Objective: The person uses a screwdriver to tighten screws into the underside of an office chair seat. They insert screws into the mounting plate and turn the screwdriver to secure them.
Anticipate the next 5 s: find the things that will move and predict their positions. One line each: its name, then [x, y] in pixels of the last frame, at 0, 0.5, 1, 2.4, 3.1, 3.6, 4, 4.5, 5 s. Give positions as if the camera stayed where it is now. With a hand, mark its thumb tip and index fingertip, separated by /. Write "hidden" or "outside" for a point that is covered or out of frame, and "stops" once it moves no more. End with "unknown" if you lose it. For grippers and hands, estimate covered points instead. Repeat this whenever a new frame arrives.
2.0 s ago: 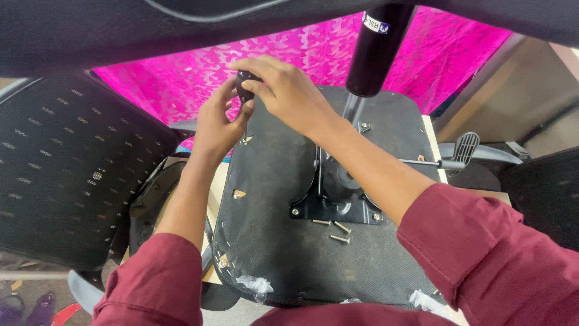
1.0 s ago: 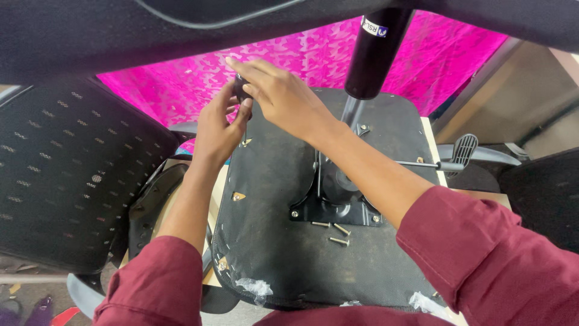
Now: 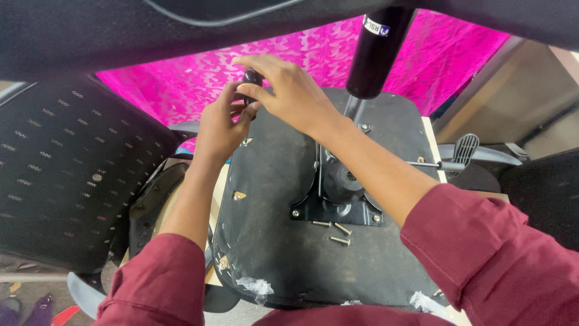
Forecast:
black-handled screwdriver: [250, 100] [248, 98] [246, 101] [245, 107] [247, 105] [247, 105] [247, 103] [286, 111] [420, 178]
left hand: [259, 105]/[246, 82] [259, 101]/[243, 78] [251, 105]/[241, 82] [264, 156]/[237, 136] [263, 152]/[232, 137] [263, 153]/[232, 139] [262, 153]/[233, 138] [255, 151]/[229, 136] [328, 236]/[327, 224]
right hand: [239, 88]/[238, 59] [245, 88]/[234, 61] [244, 90]/[233, 64] [250, 95]/[230, 72] [233, 93]/[245, 74] [243, 93]/[237, 69] [234, 92]/[245, 70] [289, 95]/[305, 82] [495, 139]/[464, 135]

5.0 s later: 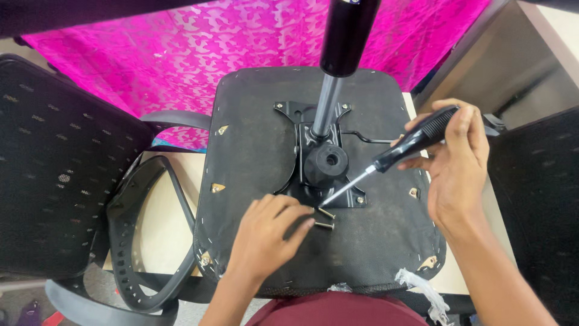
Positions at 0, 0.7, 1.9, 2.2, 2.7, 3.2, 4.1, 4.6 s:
black-handled screwdriver: [394, 154] [441, 178] [497, 203] [486, 202] [480, 195] [530, 220] [540, 237] [527, 244]
silver screw: [324, 225] [336, 233] [388, 219] [402, 232] [428, 257] [434, 255] [437, 256] [437, 265]
left hand: [307, 221]/[305, 208] [335, 235]/[330, 230] [394, 235]/[398, 225] [393, 230]/[385, 219] [429, 261]/[435, 250] [434, 262]/[442, 252] [439, 262]/[444, 252] [437, 265]/[443, 259]
right hand: [467, 107]/[437, 106] [501, 133]/[473, 138] [565, 168]/[546, 160] [540, 177]/[535, 164] [518, 176]/[526, 162] outside/[574, 191] outside outside

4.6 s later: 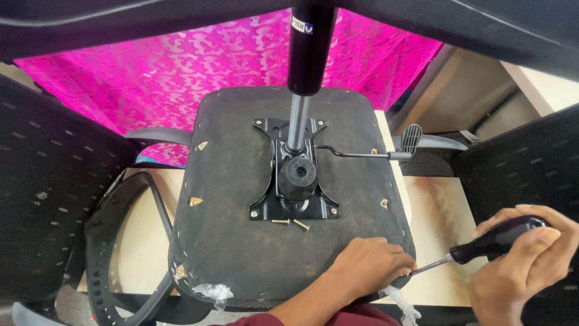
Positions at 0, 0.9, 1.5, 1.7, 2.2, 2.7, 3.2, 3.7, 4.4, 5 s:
black-handled screwdriver: [478, 247] [455, 227] [446, 227] [445, 227] [445, 226] [446, 226] [461, 227] [461, 228] [463, 229] [473, 232]
silver screw: [280, 221] [280, 221] [280, 221] [280, 222] [280, 224] [279, 226] [388, 252] [376, 248] [391, 257] [406, 266]
left hand: [407, 273]/[413, 267] [382, 238]/[388, 234] [306, 249]/[314, 232] [287, 238]/[295, 220] [284, 228]/[278, 218] [277, 227]/[271, 224] [378, 253]/[394, 240] [373, 249]/[369, 244] [367, 244]/[367, 236] [406, 269]/[405, 260]
right hand: [549, 226]/[524, 217] [496, 213]/[494, 206] [484, 216]/[484, 206] [486, 213]/[485, 205] [453, 212]/[482, 194] [456, 210]/[483, 197] [476, 209]/[505, 198] [474, 212]/[504, 195] [477, 214]/[509, 199] [492, 214]/[521, 203]

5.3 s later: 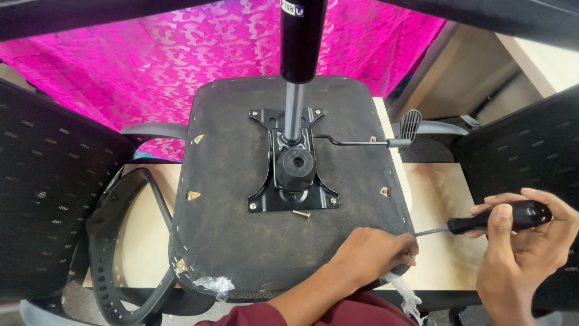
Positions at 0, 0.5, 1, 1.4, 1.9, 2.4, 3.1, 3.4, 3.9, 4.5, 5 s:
black-handled screwdriver: [478, 222] [491, 226] [494, 233] [494, 239] [477, 233] [470, 242] [465, 234] [463, 232] [458, 236] [465, 234] [465, 232]
left hand: [415, 263]/[411, 253] [419, 254]/[416, 245] [415, 259]/[413, 251] [416, 262]/[413, 253] [414, 260]/[414, 255] [411, 261]/[413, 256] [414, 262]/[413, 256] [410, 263]/[412, 257] [413, 265]/[412, 258] [455, 266]/[434, 224] [466, 258]/[457, 224]
right hand: [499, 205]/[527, 194] [515, 208]/[541, 200] [526, 217]/[547, 203] [529, 220]/[550, 204] [506, 222]/[526, 204] [488, 219]/[514, 208] [494, 216]/[509, 199] [473, 206]/[490, 195] [475, 200]/[491, 189] [480, 202]/[491, 198] [501, 216]/[494, 195]

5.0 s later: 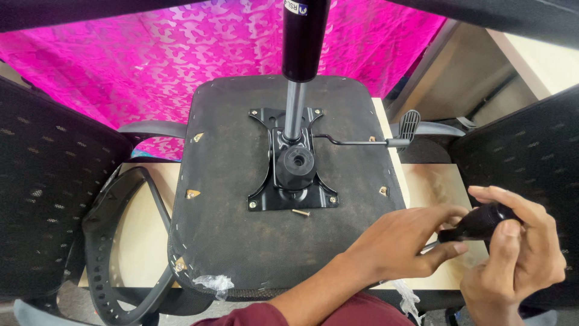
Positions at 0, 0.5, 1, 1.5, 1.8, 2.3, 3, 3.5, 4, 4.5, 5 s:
black-handled screwdriver: [465, 229] [458, 229] [461, 227] [458, 225] [460, 227] [461, 227] [455, 227] [452, 227] [450, 229] [451, 226] [443, 229]
left hand: [466, 255]/[457, 221] [463, 257]/[448, 221] [462, 249]/[448, 226] [463, 246]/[455, 219] [464, 247]/[455, 221] [459, 249]/[457, 218] [460, 251]/[455, 221] [456, 251]/[447, 216] [450, 248]/[441, 223] [449, 248]/[443, 222] [447, 252]/[441, 215]
right hand: [501, 213]/[494, 193] [482, 200]/[491, 189] [488, 208]/[490, 191] [486, 211]/[484, 192] [481, 206]/[487, 187] [489, 213]/[489, 193] [484, 209]/[478, 188] [468, 201]/[477, 190] [462, 211]/[474, 193] [481, 213]/[475, 195] [453, 199]/[466, 190]

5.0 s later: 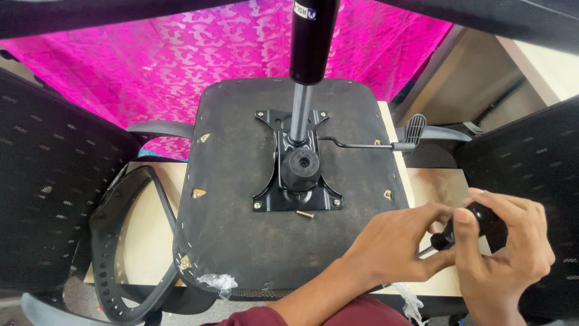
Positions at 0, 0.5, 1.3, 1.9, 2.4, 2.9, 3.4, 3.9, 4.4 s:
right hand: [462, 204]/[476, 194] [452, 215]/[467, 198] [451, 211]/[468, 200] [469, 211]/[466, 196] [452, 207]/[469, 193] [477, 203]/[472, 189] [474, 198]/[477, 189] [471, 210]/[481, 198] [483, 203]/[478, 187]

